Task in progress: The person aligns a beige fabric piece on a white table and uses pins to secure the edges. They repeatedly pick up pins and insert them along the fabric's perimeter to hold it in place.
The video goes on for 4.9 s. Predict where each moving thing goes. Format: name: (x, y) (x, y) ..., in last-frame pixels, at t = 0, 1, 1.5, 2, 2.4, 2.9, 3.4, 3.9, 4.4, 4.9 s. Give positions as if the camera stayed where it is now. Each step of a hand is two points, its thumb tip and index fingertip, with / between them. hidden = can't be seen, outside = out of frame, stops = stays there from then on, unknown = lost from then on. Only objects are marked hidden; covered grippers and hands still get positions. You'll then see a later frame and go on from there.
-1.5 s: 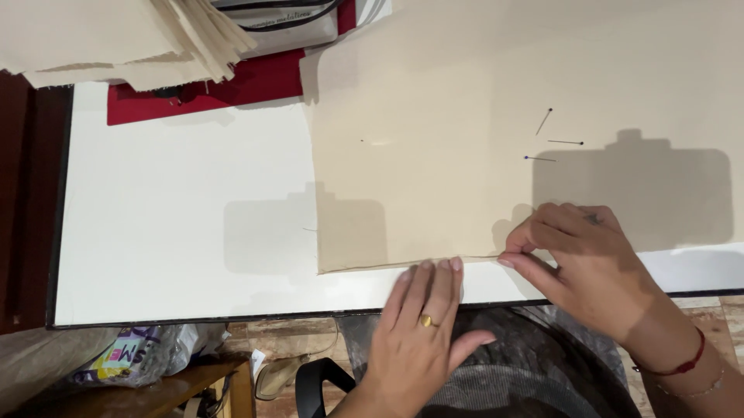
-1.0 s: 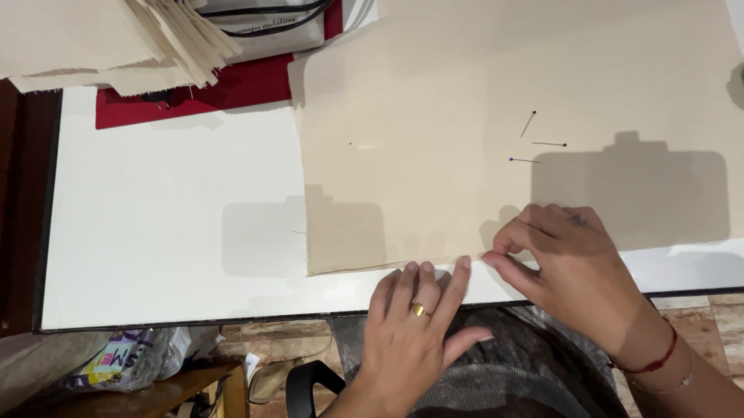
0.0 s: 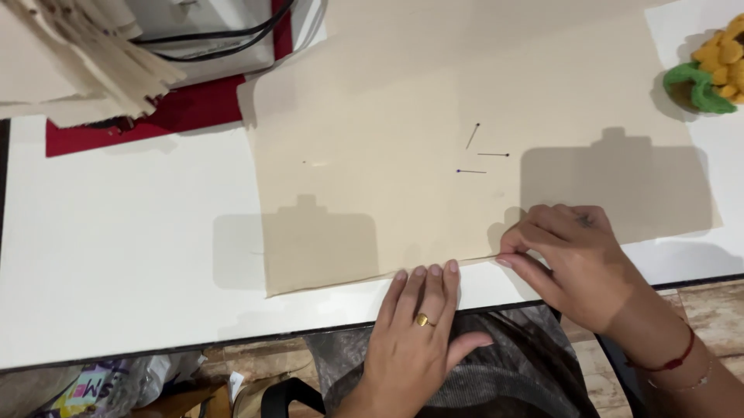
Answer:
left hand: (496, 336)/(455, 262) (541, 327)/(504, 254) (566, 324)/(533, 252) (591, 317)/(565, 245) (610, 315)/(579, 241) (635, 310)/(604, 235) (654, 310)/(623, 234) (676, 304)/(646, 229) (676, 299)/(664, 224) (690, 306)/(673, 223)
right hand: (505, 254)/(514, 258) (550, 254)/(562, 251) (571, 246)/(585, 244) (591, 245)/(605, 239) (604, 237)/(621, 232) (627, 236)/(642, 233) (652, 229)/(663, 228) (677, 231)/(689, 225) (676, 222)/(695, 220) (694, 226)/(706, 218)

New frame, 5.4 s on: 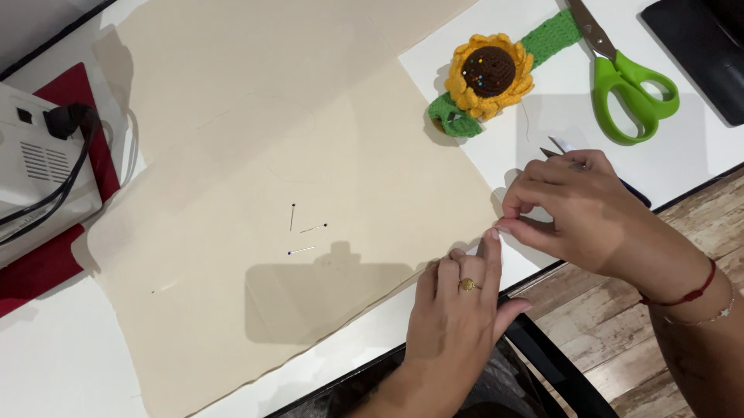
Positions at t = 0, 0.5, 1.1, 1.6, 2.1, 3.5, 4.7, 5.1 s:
beige fabric piece: (293, 232) (293, 233) (286, 238) (286, 238) (280, 238) (287, 236) (305, 223) (315, 219)
left hand: (531, 302)/(489, 233) (529, 298)/(492, 231) outside/(451, 388) outside outside (167, 413)/(155, 417) outside/(203, 398) outside/(232, 381)
right hand: (508, 227)/(517, 218) (513, 245)/(499, 228) (501, 256)/(484, 247) outside outside (200, 394)/(213, 396) (218, 388)/(243, 383) (245, 372)/(262, 371)

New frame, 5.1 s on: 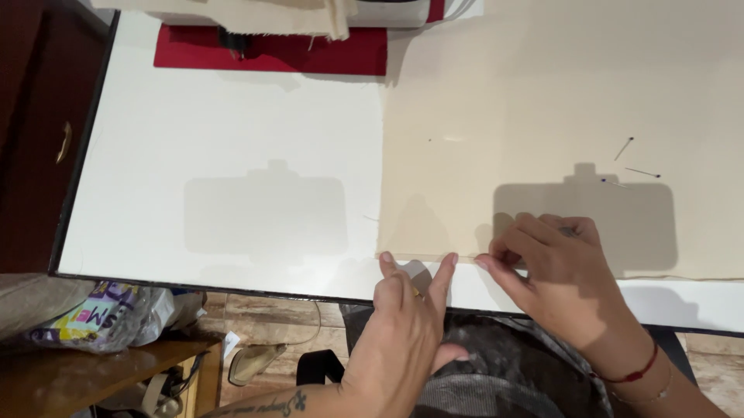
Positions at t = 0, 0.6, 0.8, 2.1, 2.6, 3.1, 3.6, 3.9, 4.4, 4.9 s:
beige fabric piece: (604, 160) (576, 159) (578, 157) (588, 154) (587, 151) (588, 157) stops
black-headed sewing pin: (643, 172) (643, 172) (634, 172) hidden hidden hidden hidden hidden (431, 263) (431, 263)
left hand: (461, 357)/(457, 257) (450, 352)/(465, 256) (447, 351)/(468, 256) (439, 324)/(417, 249) (443, 325)/(414, 253) (458, 334)/(418, 253) (467, 331)/(430, 257) (475, 329)/(443, 265) (438, 313)/(416, 268) (430, 318)/(406, 261)
right hand: (484, 256)/(507, 265) (656, 174)/(650, 166) (659, 172)/(655, 179) (473, 257)/(451, 250) (474, 269)/(453, 253) (480, 267)/(447, 251) (468, 251)/(459, 256) (466, 250)/(461, 255) (468, 280)/(457, 270) (510, 286)/(510, 265)

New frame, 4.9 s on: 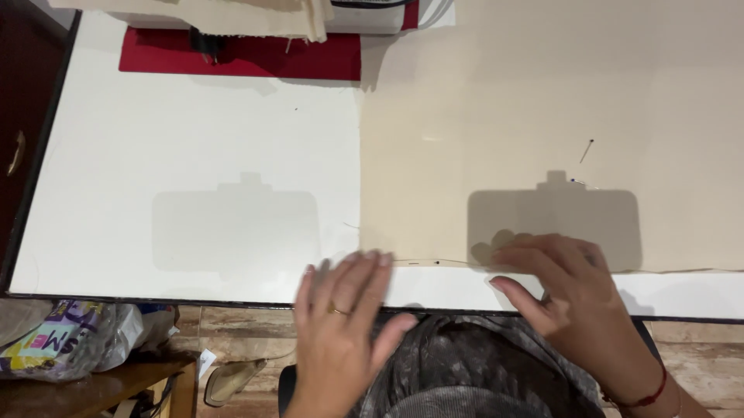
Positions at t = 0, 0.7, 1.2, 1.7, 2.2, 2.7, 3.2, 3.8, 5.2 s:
black-headed sewing pin: (586, 151) (586, 151) (586, 151) (586, 151) (586, 151) (586, 151) (586, 151) (586, 151) (643, 257)
left hand: (421, 318)/(395, 263) (529, 345)/(496, 264) (547, 345)/(511, 265) (564, 337)/(534, 263) (573, 331)/(550, 264) (595, 337)/(581, 264) (627, 338)/(606, 262) (644, 349)/(634, 259) (629, 327)/(617, 257)
right hand: (497, 283)/(496, 263) (511, 267)/(531, 265) (543, 265)/(561, 265) (580, 263)/(588, 268) (593, 262)/(600, 260) (626, 267)/(621, 261) (635, 268)/(644, 266) (641, 232)/(636, 241) (663, 267)/(653, 257)

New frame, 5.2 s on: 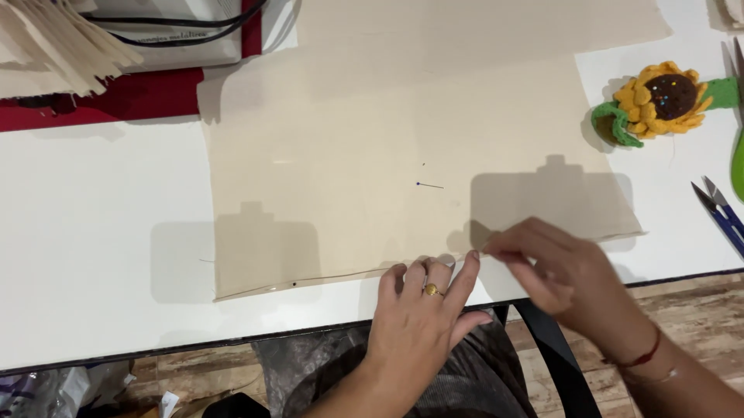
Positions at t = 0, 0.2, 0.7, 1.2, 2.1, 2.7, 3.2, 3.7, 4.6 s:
beige fabric piece: (407, 165) (407, 165) (407, 164) (407, 164) (406, 163) (409, 161) (411, 164) (408, 162) (343, 183)
black-headed sewing pin: (481, 252) (476, 257) (464, 253) (457, 253) (450, 253) (452, 253) (451, 256) (376, 281) (376, 281)
left hand: (491, 316)/(468, 254) (492, 317)/(468, 253) (476, 317)/(444, 258) (474, 323)/(445, 259) (472, 327)/(436, 295) (473, 326)/(439, 290) (480, 331)/(447, 290) (460, 320)/(433, 282) (426, 337)/(411, 283)
right hand: (503, 258)/(492, 250) (494, 262)/(482, 256) (488, 258)/(471, 247) (493, 253)/(466, 247) (481, 243)/(463, 247) (486, 243)/(464, 247) (470, 252)/(457, 253) (481, 280)/(464, 258) (436, 277)/(441, 268)

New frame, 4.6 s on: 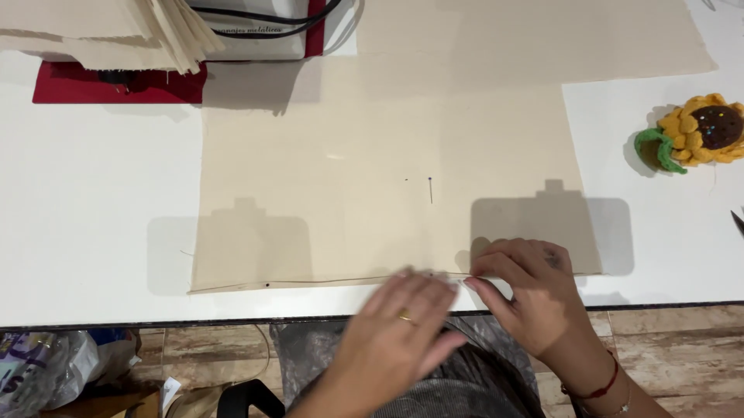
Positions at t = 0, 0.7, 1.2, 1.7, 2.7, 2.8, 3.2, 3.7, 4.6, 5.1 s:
blue-headed sewing pin: (430, 190) (430, 190) (430, 190) (430, 190) (430, 190) (430, 190) (430, 190) (430, 190) (574, 197) (577, 267)
left hand: (463, 334)/(452, 280) (491, 329)/(471, 272) (501, 333)/(479, 274) (526, 338)/(497, 271) (549, 318)/(539, 267) (556, 321)/(543, 267) (575, 333)/(561, 265) (586, 331)/(577, 263) (582, 323)/(575, 260) (581, 329)/(567, 271)
right hand: (470, 279)/(476, 272) (504, 268)/(501, 270) (509, 267)/(515, 269) (542, 270)/(542, 269) (567, 274)/(578, 271) (580, 271)/(583, 269) (579, 271)/(590, 270) (562, 227)/(563, 229) (592, 207)/(573, 199) (598, 273)/(586, 267)

